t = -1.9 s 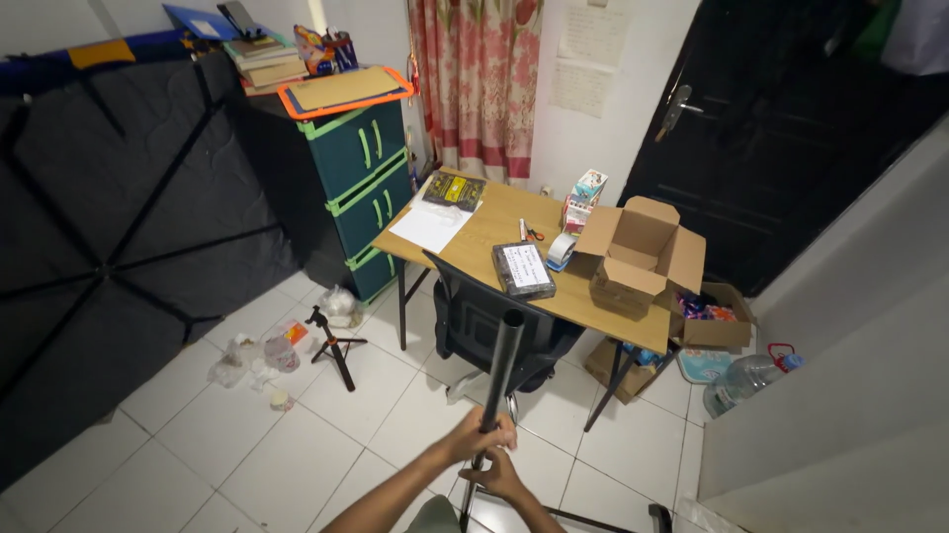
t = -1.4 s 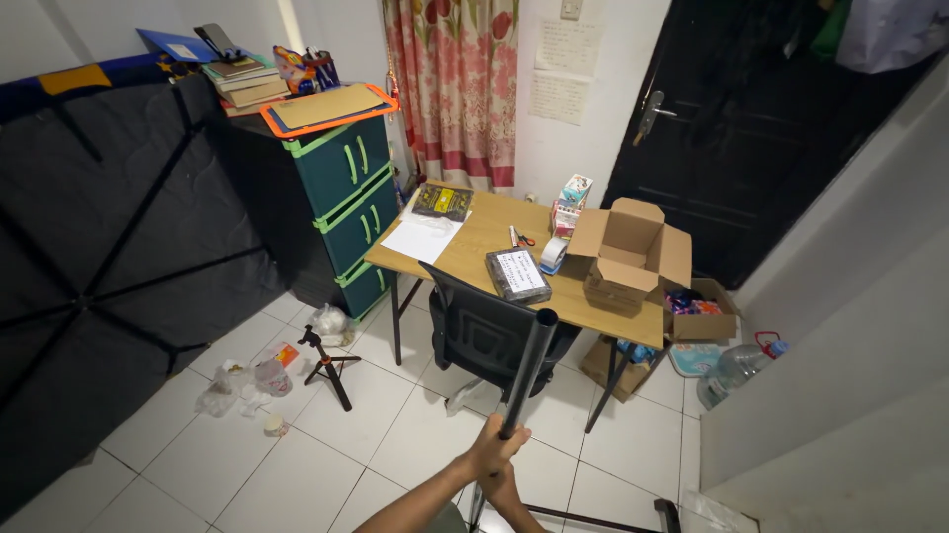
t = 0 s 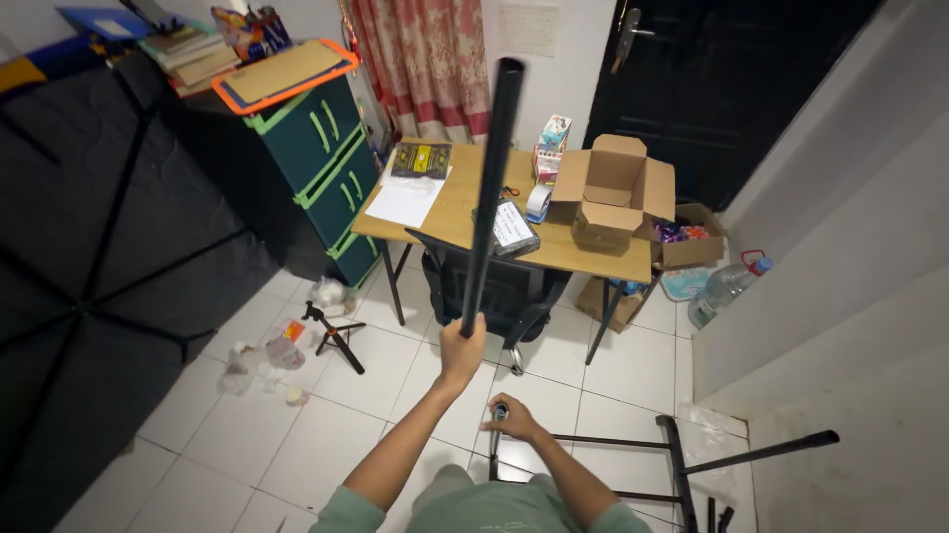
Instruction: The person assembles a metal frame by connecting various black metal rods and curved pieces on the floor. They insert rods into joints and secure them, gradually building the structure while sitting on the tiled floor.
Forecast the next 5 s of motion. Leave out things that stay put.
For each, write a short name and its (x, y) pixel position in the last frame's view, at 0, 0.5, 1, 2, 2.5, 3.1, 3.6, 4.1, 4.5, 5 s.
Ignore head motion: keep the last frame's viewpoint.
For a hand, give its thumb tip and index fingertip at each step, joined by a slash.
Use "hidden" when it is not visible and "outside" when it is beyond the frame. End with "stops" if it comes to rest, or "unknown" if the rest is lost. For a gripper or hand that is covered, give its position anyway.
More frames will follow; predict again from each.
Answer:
straight black metal rod: (489, 200) (532, 299) (532, 332) (753, 429) (733, 417) (747, 457) (750, 508) outside outside outside
left hand: (481, 317)/(477, 338) (445, 324)/(438, 330) (464, 316)/(455, 320) (620, 340)/(624, 305) (705, 443)/(708, 422) (753, 518)/(748, 498) outside outside outside outside
right hand: (473, 425)/(483, 405) (523, 358)/(520, 349) (549, 355)/(560, 330) (758, 477)/(777, 468) (766, 531)/(764, 520) outside outside outside outside outside

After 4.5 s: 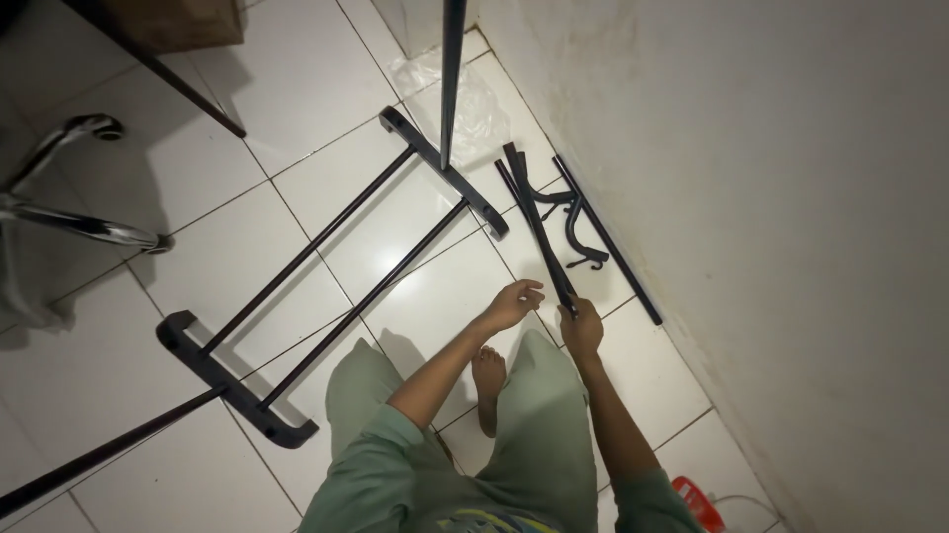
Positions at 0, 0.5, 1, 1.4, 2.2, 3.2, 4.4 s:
straight black metal rod: (543, 240) (546, 241) (547, 245) (551, 242) (521, 306) hidden hidden
left hand: (535, 299)/(542, 285) (526, 308)/(529, 298) (508, 313)/(516, 301) (492, 316)/(495, 306) (343, 352)/(344, 334) outside outside
right hand: (560, 305)/(570, 295) (555, 285)/(563, 276) (556, 285)/(568, 281) (565, 282)/(569, 275) (378, 276)/(376, 268) outside outside

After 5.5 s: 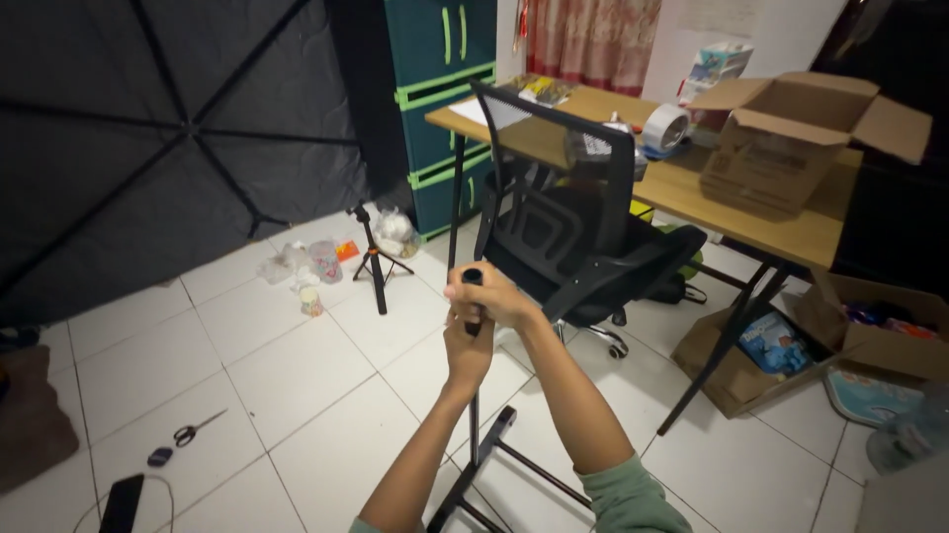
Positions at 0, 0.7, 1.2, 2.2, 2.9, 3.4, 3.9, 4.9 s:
left hand: (491, 313)/(487, 315) (493, 313)/(491, 315) (491, 317)/(492, 327) (497, 312)/(493, 318) (499, 312)/(497, 319) (503, 309)/(497, 307) (500, 310)/(500, 320) (510, 314)/(505, 324)
right hand: (446, 289)/(465, 297) (452, 272)/(466, 289) (452, 273)/(476, 289) (436, 274)/(461, 282) (441, 275)/(468, 278) (444, 270)/(469, 277) (455, 283)/(474, 276) (456, 269)/(481, 290)

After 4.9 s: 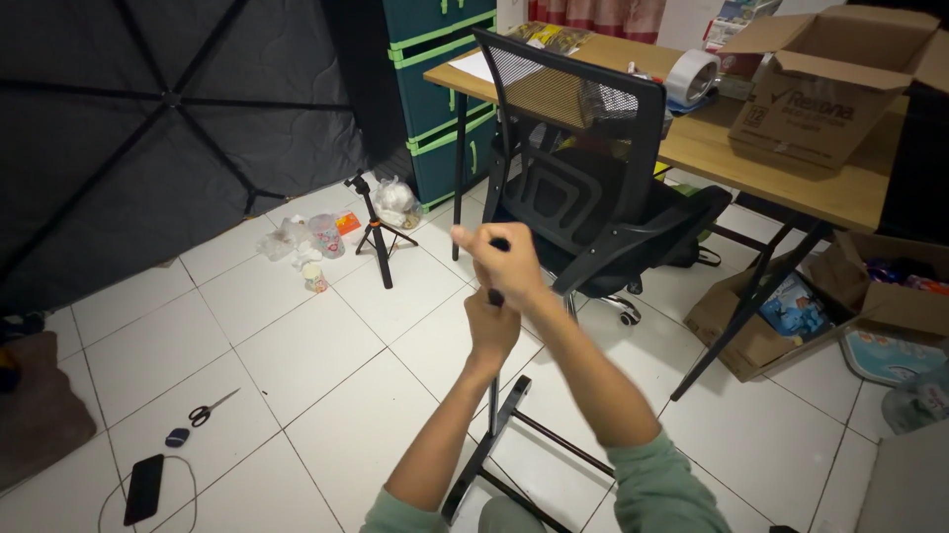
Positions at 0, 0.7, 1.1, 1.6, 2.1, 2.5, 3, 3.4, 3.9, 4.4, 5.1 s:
black metal rack frame with uprights: (543, 466) (546, 475) (543, 478) (541, 482) outside outside outside outside (653, 528) (598, 499) (574, 459)
short black connector sleeve: (498, 259) (499, 259) (496, 257) (545, 218) (610, 343) (655, 441) (668, 478) outside outside outside outside
left hand: (521, 288)/(515, 298) (514, 289)/(512, 297) (513, 287)/(512, 298) (511, 281)/(505, 305) (516, 283)/(509, 301) (518, 309)/(511, 286) (518, 319)/(512, 293) (504, 315)/(491, 288) (622, 444)/(624, 422) outside (580, 515)/(586, 512)
right hand: (466, 243)/(493, 264) (462, 240)/(498, 262) (469, 248)/(488, 252) (525, 185)/(542, 210) (584, 340)/(603, 348) (645, 443)/(660, 426) (653, 484)/(674, 466) outside outside outside outside

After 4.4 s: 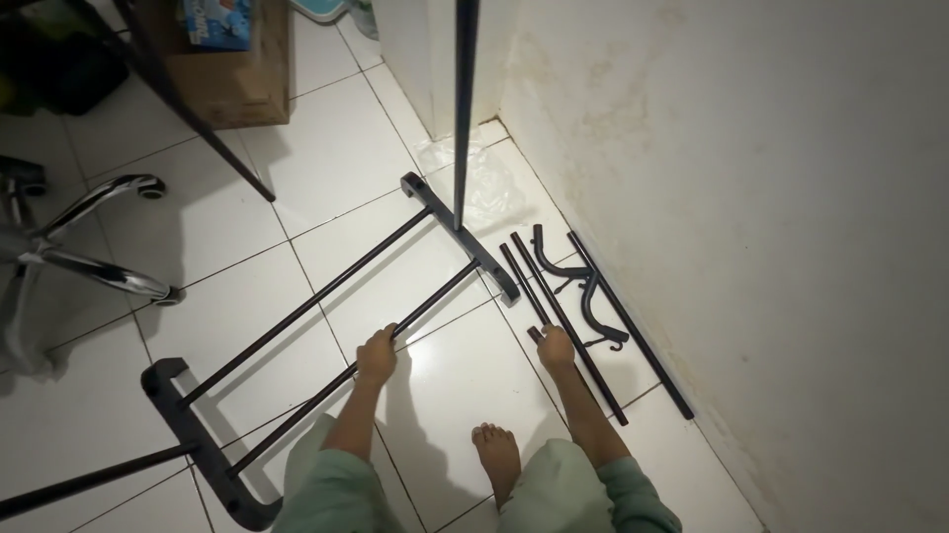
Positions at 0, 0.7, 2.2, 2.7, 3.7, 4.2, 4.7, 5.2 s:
black metal rack frame with uprights: (332, 338) (291, 343) (286, 347) (288, 383) (423, 404) (402, 447) (269, 522) outside
short black connector sleeve: (537, 336) (513, 382) (555, 317) hidden hidden hidden hidden (603, 440)
left hand: (392, 339)/(395, 321) (346, 354)/(349, 343) (343, 355)/(347, 351) (357, 388)/(354, 379) (431, 200)/(398, 126) (501, 135)/(493, 126) (488, 152)/(483, 144) (506, 165)/(495, 170)
right hand: (538, 334)/(543, 323) (509, 385)/(511, 371) (546, 321)/(562, 304) (524, 294)/(527, 275) (438, 108)/(472, 7) outside/(429, 119) (339, 34)/(394, 119) (375, 26)/(420, 127)

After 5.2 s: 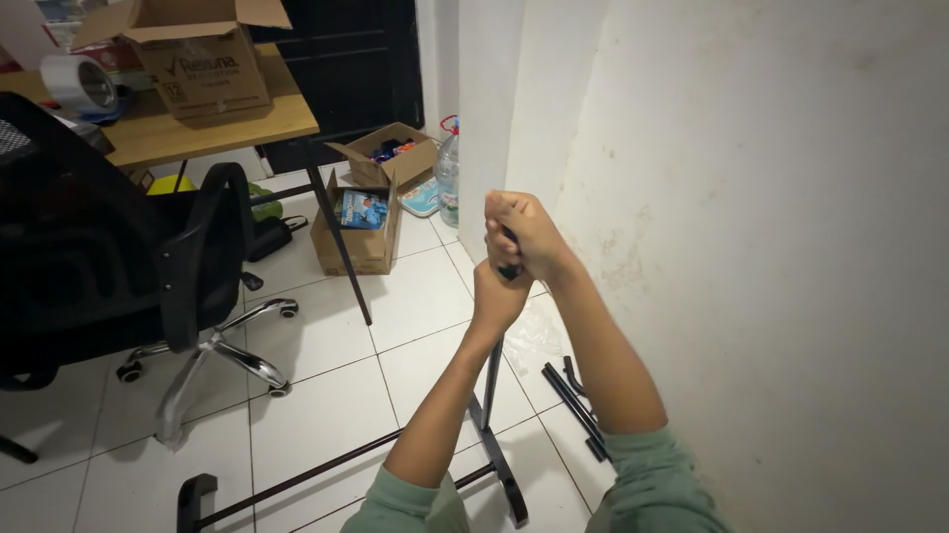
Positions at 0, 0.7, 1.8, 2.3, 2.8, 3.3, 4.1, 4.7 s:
black metal rack frame with uprights: (348, 489) (343, 488) (368, 479) (352, 487) (341, 499) (340, 502) (345, 497) (338, 500)
short black connector sleeve: (510, 244) (515, 245) (515, 243) (521, 229) (516, 226) (530, 225) (514, 239) (607, 180)
left hand: (533, 262)/(527, 265) (537, 265)/(528, 268) (531, 260)/(524, 266) (533, 263)/(529, 271) (532, 266)/(528, 265) (540, 266)/(532, 262) (534, 267)/(525, 275) (526, 268)/(510, 285)
right hand: (493, 190)/(500, 225) (491, 196)/(506, 224) (489, 206)/(499, 226) (476, 234)/(516, 232) (478, 201)/(499, 232) (497, 196)/(508, 229) (505, 195)/(514, 222) (633, 102)/(616, 154)

